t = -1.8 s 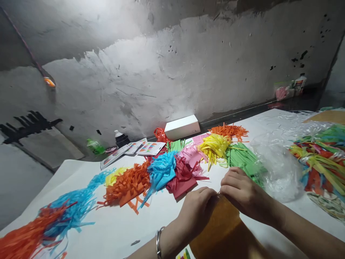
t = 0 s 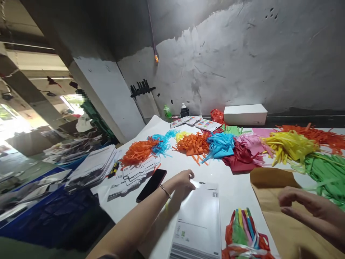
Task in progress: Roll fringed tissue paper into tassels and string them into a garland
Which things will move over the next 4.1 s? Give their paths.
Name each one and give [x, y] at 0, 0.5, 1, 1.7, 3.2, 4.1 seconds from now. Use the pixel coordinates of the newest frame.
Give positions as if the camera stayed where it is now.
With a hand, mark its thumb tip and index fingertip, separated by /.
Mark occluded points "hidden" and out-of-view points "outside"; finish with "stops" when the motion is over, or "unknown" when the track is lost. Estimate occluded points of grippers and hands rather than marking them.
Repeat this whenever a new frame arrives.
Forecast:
white printed tassel package: [198, 216] outside outside hidden [181, 224] [202, 237]
multicolored tassel bundle: [245, 239] [245, 239] [245, 239] [245, 239] [245, 239] outside
left hand: [197, 178]/[196, 178] [171, 204]/[168, 194] outside outside [175, 207]/[164, 187] [207, 245]/[216, 228]
right hand: [283, 212]/[283, 210] outside outside outside outside/[206, 236] outside

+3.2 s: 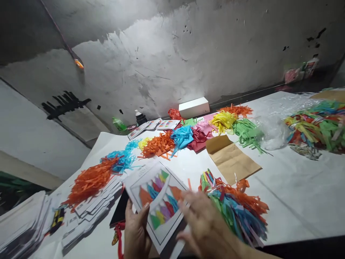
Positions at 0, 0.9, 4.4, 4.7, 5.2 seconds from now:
white printed tassel package: [159, 205] [178, 204] [246, 225] [257, 224] [257, 227]
multicolored tassel bundle: [237, 205] [228, 219] hidden hidden hidden
left hand: [151, 198]/[136, 191] [183, 206]/[187, 191] outside/[242, 241] outside [259, 257]/[268, 254]
right hand: [179, 227]/[178, 199] [236, 233]/[213, 236] unknown

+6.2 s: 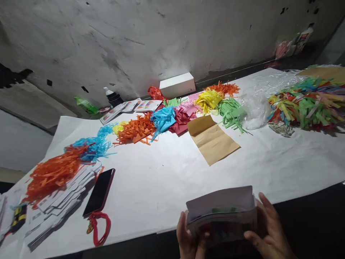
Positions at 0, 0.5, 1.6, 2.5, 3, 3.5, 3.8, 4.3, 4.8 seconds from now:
white printed tassel package: [222, 219] [226, 219] [236, 218] [232, 214] [224, 218] [230, 219] [246, 216] [247, 214] [248, 214]
left hand: [198, 233]/[175, 212] [199, 220]/[200, 211] [222, 223]/[222, 231] [218, 212]/[222, 208] [236, 227]/[211, 179] [222, 210]/[208, 183] [244, 211]/[247, 213] [242, 207]/[250, 211] [243, 206]/[252, 213]
right hand: [246, 226]/[254, 195] [260, 225]/[256, 211] [251, 212]/[254, 216] [251, 204]/[238, 197] [244, 215]/[228, 214] unknown

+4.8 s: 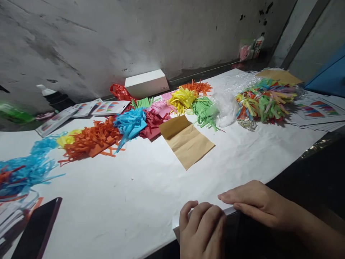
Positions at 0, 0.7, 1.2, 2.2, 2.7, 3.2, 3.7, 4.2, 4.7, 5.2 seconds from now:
brown paper sticker sheet: [186, 141] [186, 141] [186, 141] [181, 144] [188, 157] [192, 162] [191, 159] [193, 159] [191, 155] [190, 149]
white printed tassel package: [222, 223] [204, 236] [167, 206] [118, 175] [160, 174] [164, 180] [165, 172] [176, 174] [176, 175] [172, 176]
left hand: [217, 216]/[226, 221] [175, 221]/[185, 211] [142, 174]/[146, 176] [125, 143]/[127, 151] [169, 151]/[173, 146] [173, 158]/[177, 146] [168, 148]/[171, 141] [180, 152]/[182, 156] [180, 154]/[183, 158] [178, 149]/[182, 147]
right hand: [236, 207]/[220, 203] [233, 208]/[222, 194] [142, 242]/[142, 197] [162, 123]/[161, 116] [190, 151]/[184, 149] [193, 144]/[190, 142] [191, 140]/[189, 143] [190, 142]/[188, 143] [191, 140]/[184, 142] [192, 139]/[190, 141]

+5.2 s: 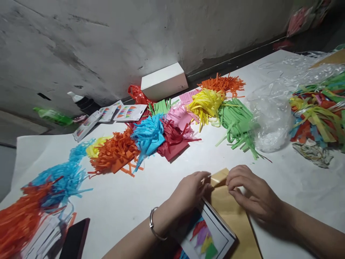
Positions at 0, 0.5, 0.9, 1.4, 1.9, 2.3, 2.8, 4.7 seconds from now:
brown paper sticker sheet: [234, 216] outside hidden hidden hidden hidden hidden hidden
white printed tassel package: [202, 236] [199, 226] [201, 234] [212, 250] outside outside outside [107, 102]
left hand: [206, 185]/[211, 181] [195, 186]/[198, 178] [191, 219]/[195, 203] outside outside outside outside [184, 219]/[182, 202]
right hand: [233, 190]/[231, 194] [223, 226]/[227, 225] outside/[217, 257] outside outside outside outside unknown

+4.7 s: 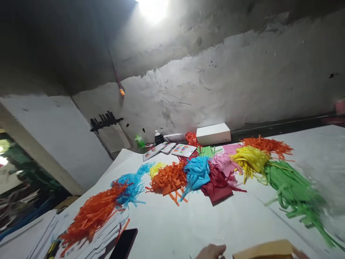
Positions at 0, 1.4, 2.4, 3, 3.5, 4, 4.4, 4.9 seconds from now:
green fringed tissue stack: [291, 189] [291, 189] [288, 182] [293, 183] [285, 180] [290, 182] [301, 194] [338, 243]
left hand: outside/[228, 253] [276, 244]/[277, 228] [272, 171]/[270, 171] [289, 194]/[286, 192] [286, 199]/[292, 194] [289, 173]/[291, 169] [287, 170]/[289, 175] [319, 213]/[316, 212]

